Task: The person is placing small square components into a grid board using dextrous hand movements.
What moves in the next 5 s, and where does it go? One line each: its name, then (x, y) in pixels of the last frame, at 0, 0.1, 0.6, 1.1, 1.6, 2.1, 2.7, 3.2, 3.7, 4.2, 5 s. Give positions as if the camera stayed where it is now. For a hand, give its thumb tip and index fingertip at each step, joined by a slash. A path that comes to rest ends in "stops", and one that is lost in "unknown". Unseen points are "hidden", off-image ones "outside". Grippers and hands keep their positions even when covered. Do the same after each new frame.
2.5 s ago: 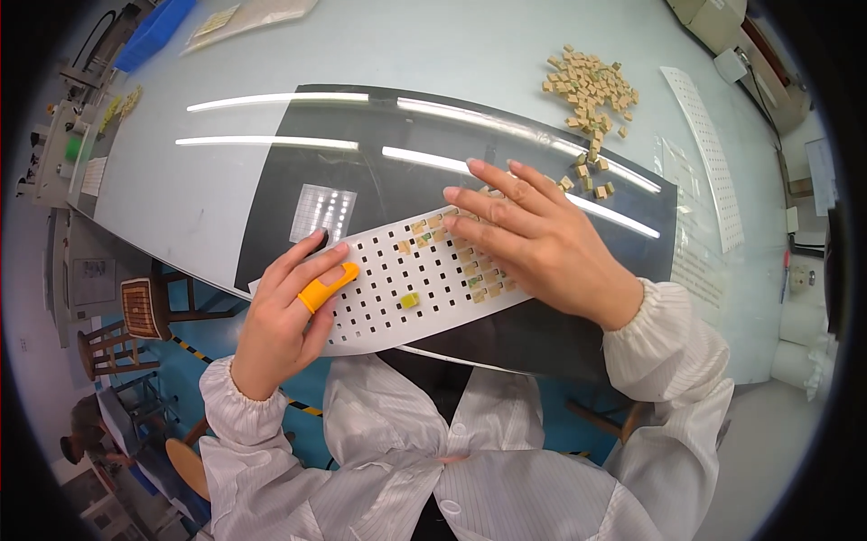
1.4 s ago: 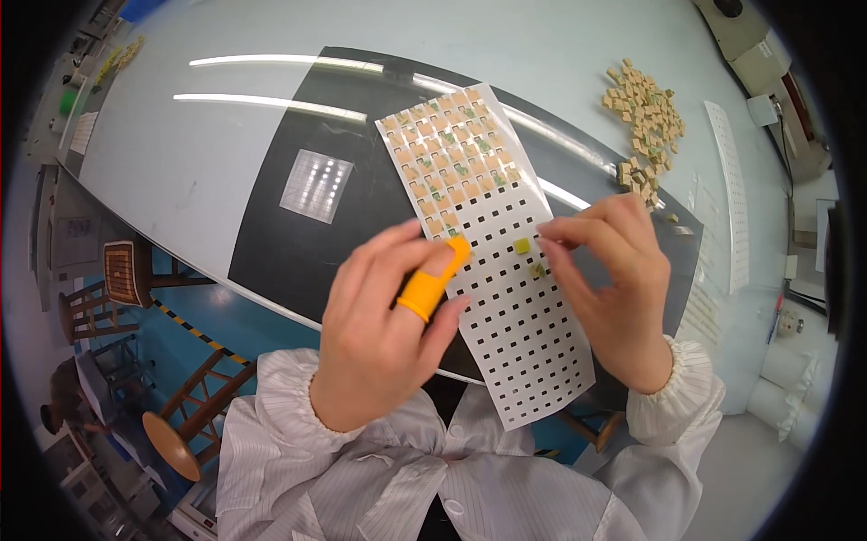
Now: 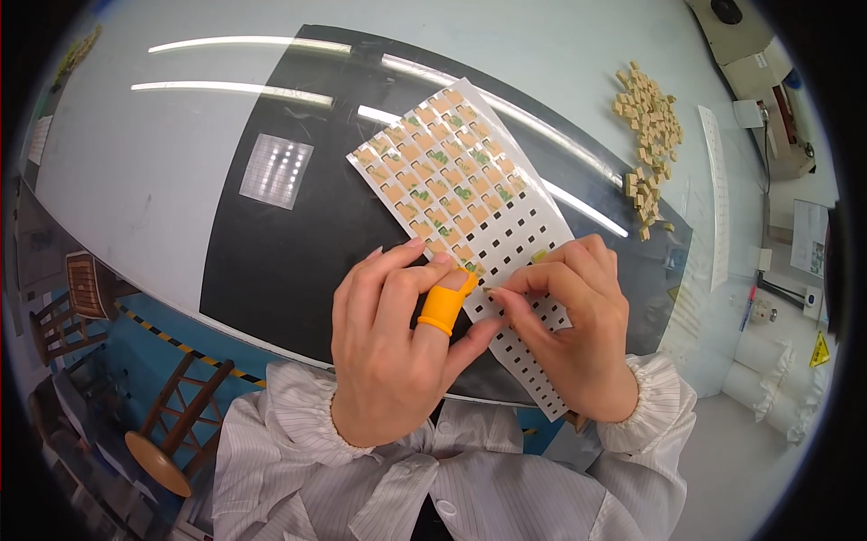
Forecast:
white perforated grid board: (493, 243) (494, 245) (508, 259) (505, 253) stops
small beige square component: hidden (508, 289) (602, 251) (597, 311) (606, 316) (617, 313) (585, 348) (578, 345) (578, 347) stops
small greenish square component: hidden hidden (552, 287) (551, 307) (579, 317) (567, 331) (581, 348) hidden hidden hidden hidden
left hand: (479, 322)/(451, 276) (478, 323)/(453, 276) (528, 303)/(537, 266) (536, 319)/(515, 292) (567, 314)/(557, 289) (534, 319)/(565, 297) (561, 355)/(581, 322) (560, 355)/(578, 327) stops
right hand: (510, 297)/(518, 288) (525, 297)/(534, 288) (612, 248)/(612, 253) (613, 306)/(610, 301) (631, 309)/(608, 311) (638, 299)/(619, 326) (619, 352)/(595, 342) (606, 350)/(594, 340) (603, 353)/(593, 340) (603, 356)/(592, 343) (605, 354)/(599, 341)

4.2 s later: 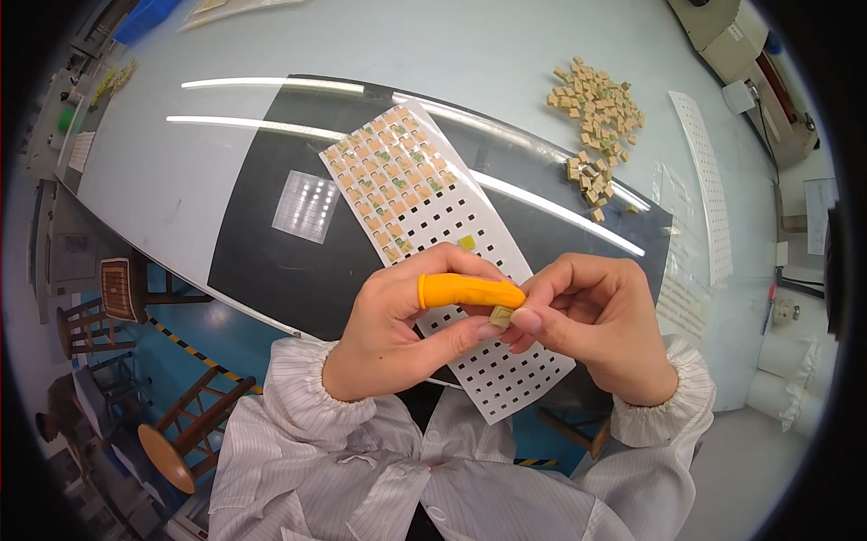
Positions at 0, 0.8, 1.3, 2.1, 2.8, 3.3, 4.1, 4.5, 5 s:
white perforated grid board: (446, 239) (446, 239) (466, 269) (434, 258) (428, 235) (392, 233) (412, 209) (420, 256) (416, 272)
left hand: (490, 330)/(505, 298) (490, 334)/(508, 300) (481, 307)/(482, 261) (408, 291)/(418, 271) (422, 264)/(417, 240) (388, 267)/(386, 247) (410, 236)/(404, 211) (425, 282)/(421, 265) (409, 44)/(412, 35)
right hand: (520, 319)/(519, 312) (520, 316)/(525, 310) (534, 267)/(533, 268) (553, 211)/(556, 183) unknown

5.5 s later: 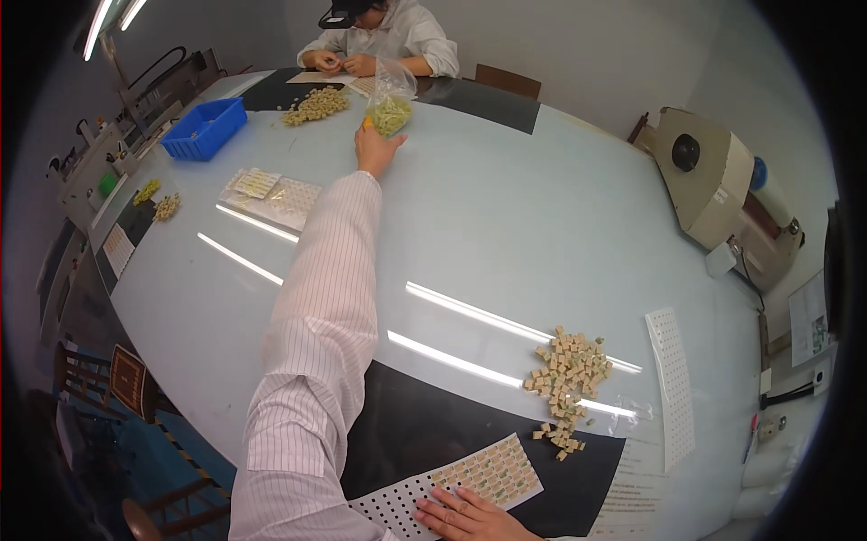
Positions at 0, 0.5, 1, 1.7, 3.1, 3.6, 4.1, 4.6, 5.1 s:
clear plastic bag of green components: (390, 103) (396, 101) (412, 105) (411, 233) (360, 317) (349, 339) (307, 314) (312, 333) (330, 348)
left hand: (400, 135)/(378, 125) (395, 130)/(378, 118) (405, 134)/(397, 115) (354, 225)/(369, 211) (363, 281)/(363, 224) (349, 314)/(347, 255) (301, 275)/(301, 213) (320, 291)/(321, 244) (290, 327)/(353, 291)
right hand: (444, 536)/(420, 514) (446, 537)/(423, 514) (446, 539)/(423, 515) (446, 514)/(425, 499) (448, 506)/(426, 498) stops

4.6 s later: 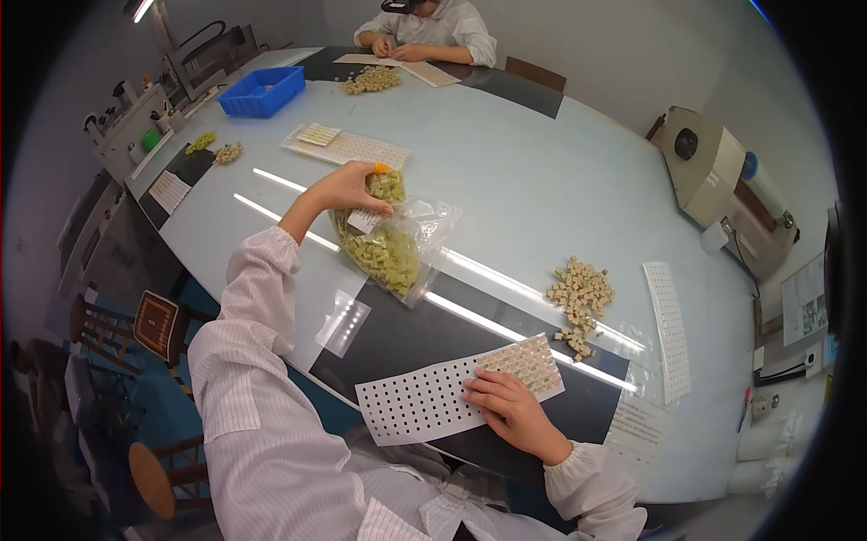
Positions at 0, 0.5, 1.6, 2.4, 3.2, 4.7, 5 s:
clear plastic bag of green components: (389, 237) (405, 246) (391, 241) (392, 249) (386, 237) (386, 169) (441, 123)
pile of green square components: hidden hidden (378, 279) (389, 279) (410, 264) (414, 273) (414, 273)
left hand: (389, 215)/(389, 183) (356, 246)/(415, 218) (384, 216)/(386, 218) (385, 226)/(414, 224) (388, 235)/(403, 223) (373, 110)/(401, 116) (427, 76)/(437, 77)

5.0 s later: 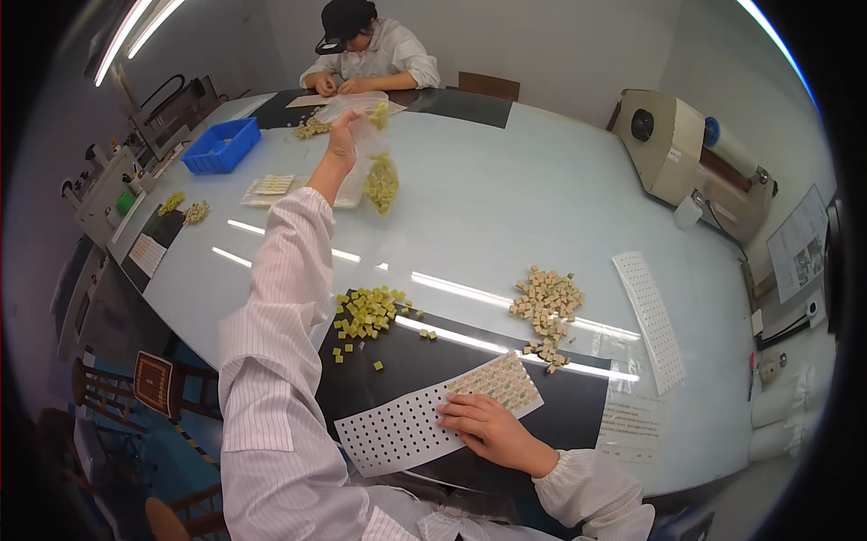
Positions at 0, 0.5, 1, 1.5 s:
white perforated grid board: (439, 418) (439, 418) (439, 418) (413, 424)
clear plastic bag of green components: (374, 157) (382, 140) (374, 157) (374, 157)
left hand: (356, 111)/(367, 109) (370, 125)/(357, 119) (325, 306)/(314, 264) (392, 357)/(374, 294)
right hand: (459, 432)/(440, 421) (454, 440)/(438, 424) (452, 441)/(434, 416) (432, 446)/(419, 410)

